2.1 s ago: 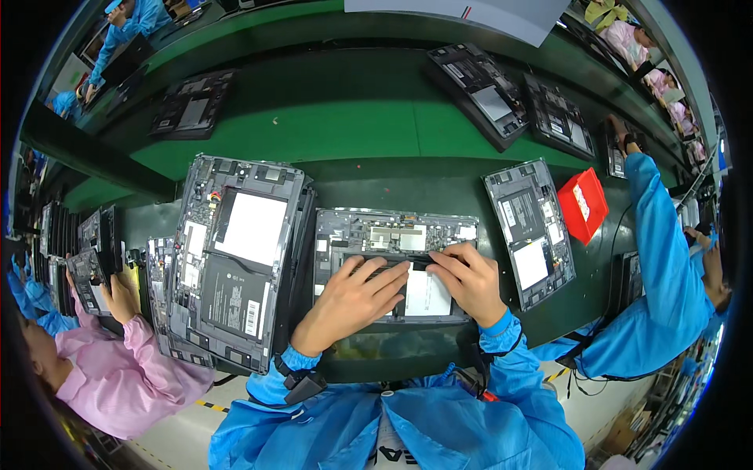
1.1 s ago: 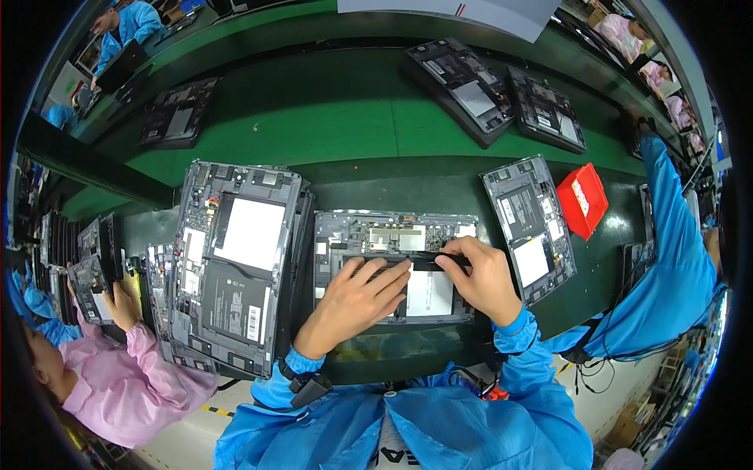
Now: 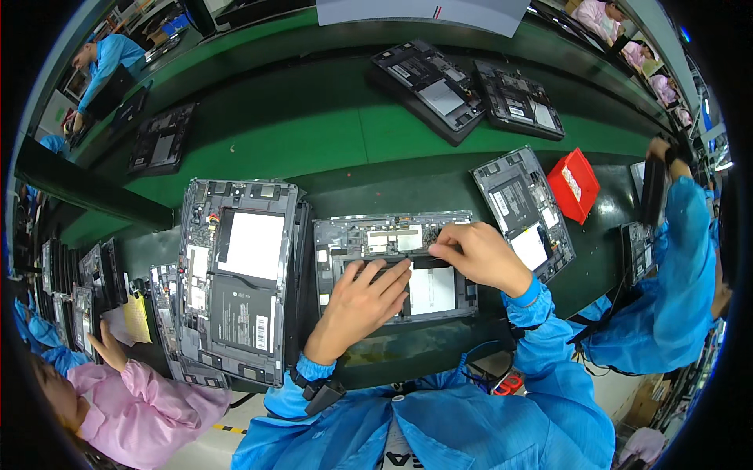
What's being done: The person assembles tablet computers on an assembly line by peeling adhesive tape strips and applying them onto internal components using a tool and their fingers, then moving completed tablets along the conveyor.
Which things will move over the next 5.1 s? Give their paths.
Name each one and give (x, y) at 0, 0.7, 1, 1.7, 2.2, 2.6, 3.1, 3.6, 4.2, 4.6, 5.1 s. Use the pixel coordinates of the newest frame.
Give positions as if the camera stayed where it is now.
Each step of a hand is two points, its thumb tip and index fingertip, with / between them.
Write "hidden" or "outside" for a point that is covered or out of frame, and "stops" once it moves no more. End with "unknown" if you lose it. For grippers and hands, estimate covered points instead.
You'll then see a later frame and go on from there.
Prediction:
black tweezers: (438, 248) (427, 248) (424, 241) (421, 294) (422, 365) (410, 401) (388, 362) (383, 380) (462, 312) (449, 306) (468, 325)
small yellow tape piece: hidden hidden hidden hidden hidden hidden (356, 365) (346, 370) (421, 304) (407, 301) hidden
left hand: (401, 295)/(408, 272) (393, 303)/(405, 282) (392, 303)/(407, 283) (392, 305)/(408, 284) (398, 385)/(408, 370) (384, 411)/(379, 406) (362, 392)/(354, 374) (363, 399)/(353, 375) (398, 350)/(409, 320) (401, 346)/(407, 314) (412, 380)/(400, 354)
right hand: (433, 246)/(443, 244) (417, 256)/(431, 241) (417, 253)/(429, 240) (427, 281)/(411, 264) (425, 364)/(420, 333) (403, 411)/(399, 399) (369, 365)/(373, 357) (364, 380)/(365, 369) (450, 319)/(454, 307) (439, 313)/(441, 303) (460, 329)/(465, 321)

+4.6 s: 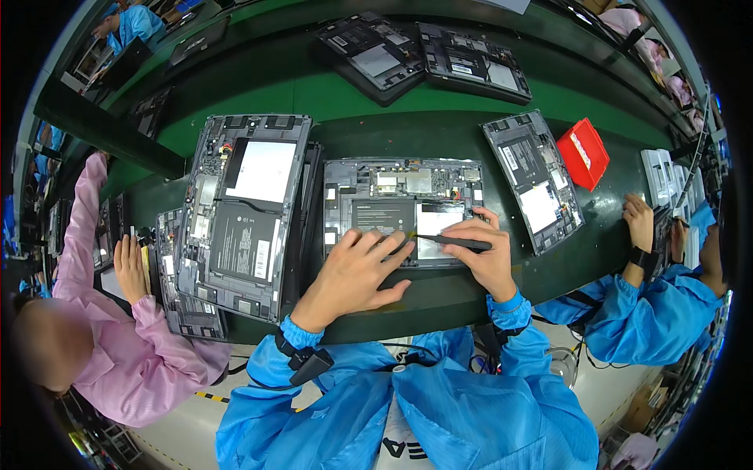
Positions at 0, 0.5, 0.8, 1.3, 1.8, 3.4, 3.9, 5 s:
black tweezers: (454, 242) (473, 263) (485, 288) (389, 316) (373, 316) (455, 170) (459, 164) (483, 267)
open-backed gray tablet: (405, 211) (405, 211) (405, 211) (405, 211) (405, 211) (405, 211) (405, 211) (381, 227)
left hand: (403, 283)/(410, 246) (413, 318)/(401, 287) (409, 349)/(404, 330) (354, 357)/(349, 333) (353, 355)/(345, 326) (427, 248)/(432, 225) (431, 251)/(437, 226) (441, 214)/(439, 195)
right hand: (443, 249)/(445, 238) (465, 266)/(470, 259) (511, 296)/(500, 282) (371, 318)/(377, 312) (352, 314)/(360, 307) (452, 177)/(458, 153) (452, 176)/(461, 154) (458, 270)/(468, 271)

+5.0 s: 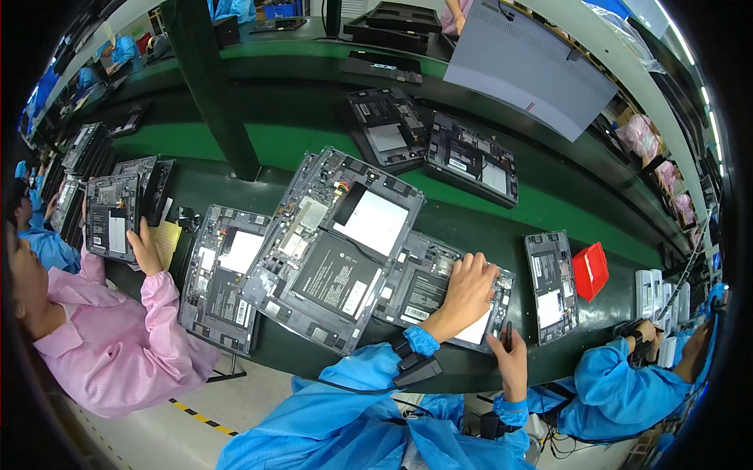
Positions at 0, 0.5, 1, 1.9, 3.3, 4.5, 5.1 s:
black tweezers: (508, 336) hidden hidden hidden (528, 309) outside outside
open-backed gray tablet: (445, 291) (549, 216) hidden hidden (541, 175) stops
open-backed gray tablet: (472, 159) (472, 159) (458, 155) (437, 149) (472, 292) (467, 297) (467, 297)
left hand: (491, 291)/(494, 276) (463, 363)/(475, 352) (222, 301)/(217, 290) (343, 347)/(351, 338) (408, 444)/(451, 450) outside unknown
right hand: (489, 336)/(495, 338) (605, 258)/(601, 265) (501, 168)/(502, 164) (514, 182)/(517, 187) (524, 310)/(523, 308) outside outside

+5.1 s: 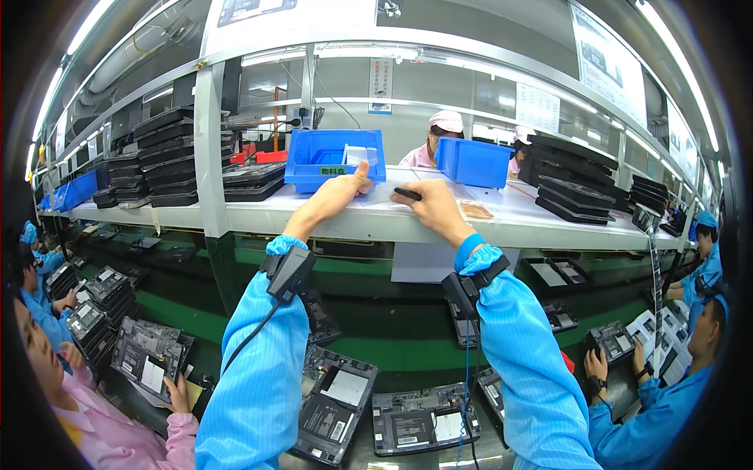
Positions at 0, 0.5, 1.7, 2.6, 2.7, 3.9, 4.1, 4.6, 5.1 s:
black tweezers: (407, 194) (537, 177) (466, 434) (505, 419) (505, 418) (488, 421) (498, 328) hidden hidden
open-backed gray tablet: (465, 322) (465, 322) (465, 322) (465, 322) (465, 322) (465, 322) (465, 322) (433, 312) (421, 329)
open-backed gray tablet: (425, 418) (425, 418) (425, 418) (425, 418) (425, 418) (419, 427) (422, 425) (406, 421) (414, 424)
clear plastic strip: (382, 195) (470, 184) outside hidden hidden hidden hidden hidden hidden
left hand: (372, 171)/(369, 187) (430, 187)/(445, 182) (191, 429)/(212, 430) outside outside (385, 459)/(368, 435) (382, 451)/(366, 432) (372, 450)/(355, 429) (388, 457)/(364, 432)
right hand: (397, 199)/(398, 194) (509, 171)/(504, 155) (442, 432)/(437, 429) (493, 414)/(493, 416) (495, 414)/(494, 416) (475, 419)/(480, 421) (491, 331)/(495, 339) (444, 320)/(448, 325) (447, 327)/(445, 330)

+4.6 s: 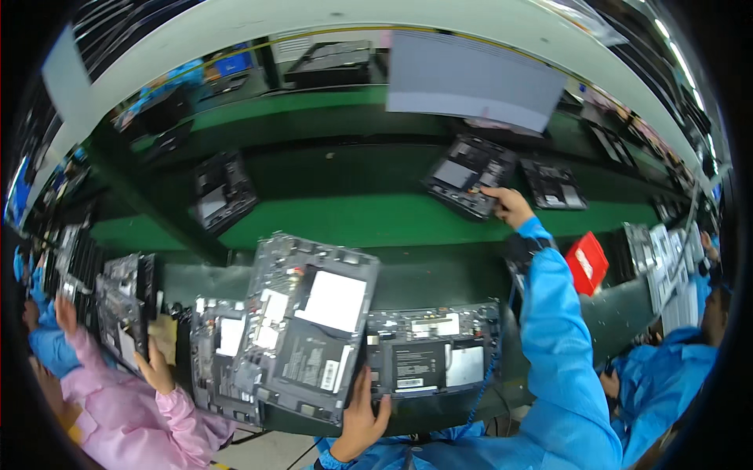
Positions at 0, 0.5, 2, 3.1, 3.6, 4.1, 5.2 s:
black tweezers: hidden hidden (593, 365) (482, 342) (479, 340) (478, 340) (488, 339)
open-backed gray tablet: (471, 175) (457, 207) (367, 253) stops
left hand: (390, 399)/(366, 368) (409, 408)/(377, 370) (410, 393)/(393, 365) (455, 373)/(465, 355) (454, 370)/(464, 353) (454, 370)/(465, 353) (449, 371)/(458, 355)
right hand: (481, 185)/(486, 192) (492, 201)/(485, 203) (576, 362)/(574, 358) (487, 349)/(490, 338) (486, 345)/(490, 335) (486, 345)/(489, 336) (483, 337)/(490, 337)

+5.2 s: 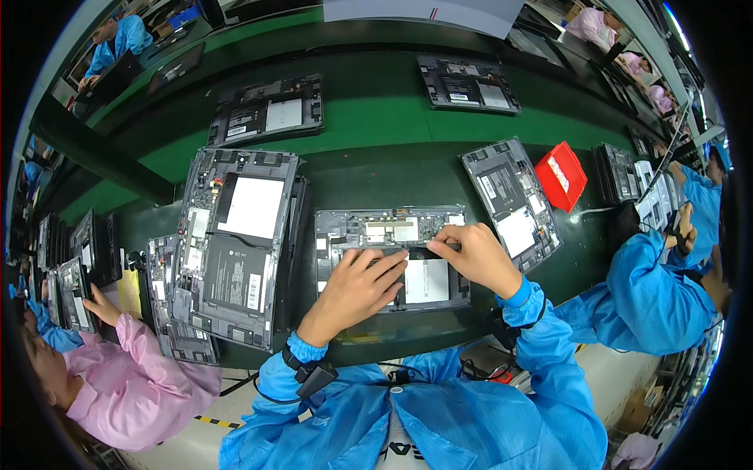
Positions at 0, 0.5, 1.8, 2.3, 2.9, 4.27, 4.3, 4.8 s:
black tweezers: (440, 246) (442, 240) (418, 218) (425, 269) (425, 310) (392, 351) (392, 351) (477, 270)
small yellow tape piece: hidden hidden hidden hidden hidden (354, 347) (354, 347) (429, 269)
left hand: (395, 286)/(403, 265) (397, 284)/(405, 263) (399, 285)/(410, 263) (396, 286)/(410, 264) (369, 360)/(383, 341) (370, 380)/(361, 355) (370, 380)/(361, 354) (382, 325)/(393, 301)
right hand: (433, 243)/(443, 243) (427, 242)/(434, 242) (413, 244)/(428, 218) (435, 259)/(418, 245) (420, 323)/(422, 281) (373, 350)/(379, 344) (372, 351)/(377, 344) (459, 277)/(464, 263)

